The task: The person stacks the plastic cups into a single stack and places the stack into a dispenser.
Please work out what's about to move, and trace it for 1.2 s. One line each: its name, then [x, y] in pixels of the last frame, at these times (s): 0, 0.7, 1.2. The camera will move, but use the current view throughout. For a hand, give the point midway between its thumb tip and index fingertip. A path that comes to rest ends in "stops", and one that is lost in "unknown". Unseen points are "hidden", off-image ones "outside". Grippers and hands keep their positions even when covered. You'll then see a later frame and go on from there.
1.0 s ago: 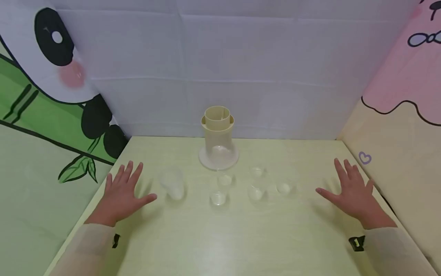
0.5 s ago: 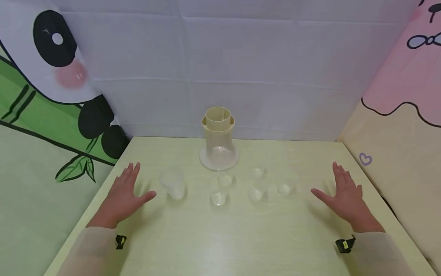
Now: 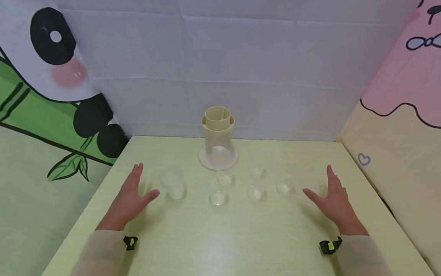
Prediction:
right hand: [311, 177] [294, 178] [282, 179]

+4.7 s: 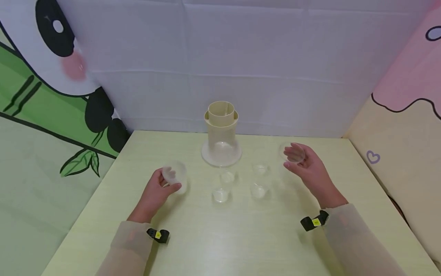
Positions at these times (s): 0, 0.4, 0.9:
clear plastic cup: [291, 159] [278, 152] [250, 145]
right hand: [281, 153] [269, 146] [238, 140]

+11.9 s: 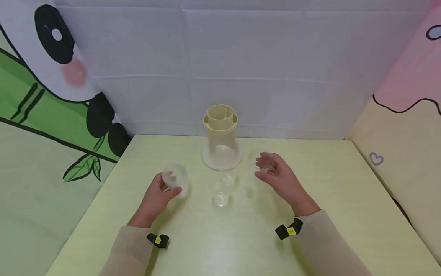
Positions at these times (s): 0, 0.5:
clear plastic cup: [260, 166] [237, 163]
right hand: [252, 163] [227, 158]

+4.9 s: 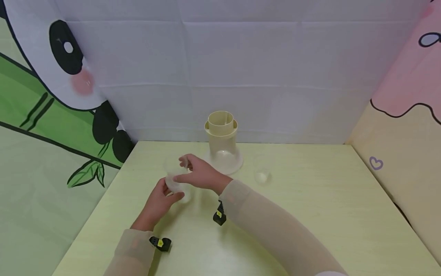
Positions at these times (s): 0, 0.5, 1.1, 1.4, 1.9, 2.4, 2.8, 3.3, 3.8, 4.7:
clear plastic cup: [177, 173] [179, 180] stops
right hand: [171, 168] [174, 170] [176, 168] [181, 166] [194, 161] [214, 157] [238, 150] [262, 147] [268, 152] [261, 160]

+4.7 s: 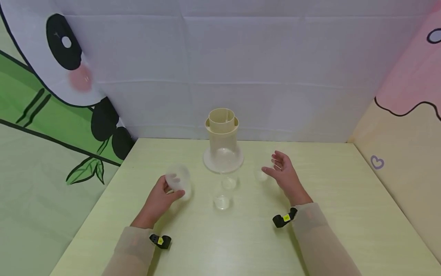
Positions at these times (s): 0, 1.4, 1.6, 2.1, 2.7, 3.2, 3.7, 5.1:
clear plastic cup: [263, 168] [265, 168] [265, 168] [268, 163] [265, 155] [255, 148] [233, 149] [187, 159]
right hand: [263, 159] [260, 161] [260, 161] [262, 157] [258, 148] [248, 141] [226, 143] [181, 154]

